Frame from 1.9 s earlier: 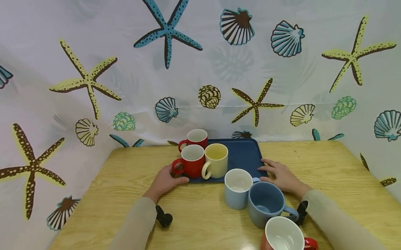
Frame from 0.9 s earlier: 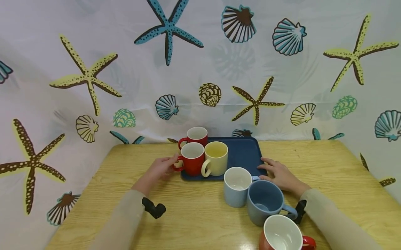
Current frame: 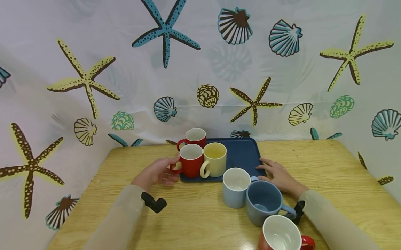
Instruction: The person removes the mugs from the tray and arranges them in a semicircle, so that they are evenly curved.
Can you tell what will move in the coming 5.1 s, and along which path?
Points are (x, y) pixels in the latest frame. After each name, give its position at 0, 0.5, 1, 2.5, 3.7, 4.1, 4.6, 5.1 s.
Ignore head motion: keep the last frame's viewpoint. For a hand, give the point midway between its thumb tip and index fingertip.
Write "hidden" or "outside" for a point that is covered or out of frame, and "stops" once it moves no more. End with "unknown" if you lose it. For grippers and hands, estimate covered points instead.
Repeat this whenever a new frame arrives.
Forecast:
red mug with white interior: (192, 160) (192, 162) (191, 164) (189, 179) (209, 188) stops
left hand: (170, 158) (169, 157) (170, 161) (162, 178) (180, 184) (184, 182) (184, 171) (191, 161)

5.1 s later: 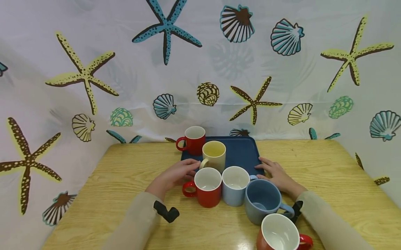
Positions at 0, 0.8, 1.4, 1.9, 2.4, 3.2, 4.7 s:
pale yellow mug: (214, 157) (214, 157) (212, 158) (202, 158) (192, 158) (172, 168) (178, 207)
left hand: (190, 159) (197, 159) (192, 158) (183, 160) (175, 162) (153, 173) (156, 209)

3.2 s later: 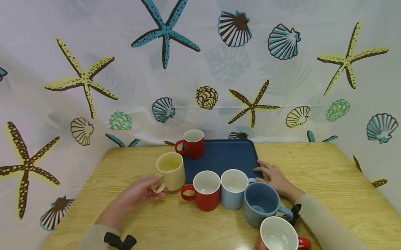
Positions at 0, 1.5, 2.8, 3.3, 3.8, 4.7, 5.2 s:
pale yellow mug: (171, 171) (177, 210) (185, 208) stops
left hand: (151, 177) (155, 212) (158, 211) (158, 204) (163, 184) (171, 152) (170, 144)

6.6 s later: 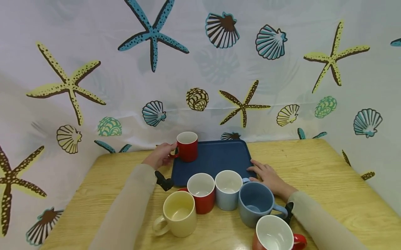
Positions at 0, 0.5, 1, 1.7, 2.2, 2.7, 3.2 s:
red mug with white interior: (187, 147) (187, 147) (184, 151) (180, 155) (178, 161) (168, 166) (157, 171)
left hand: (167, 144) (168, 145) (163, 148) (159, 153) (155, 158) (145, 163) (133, 170)

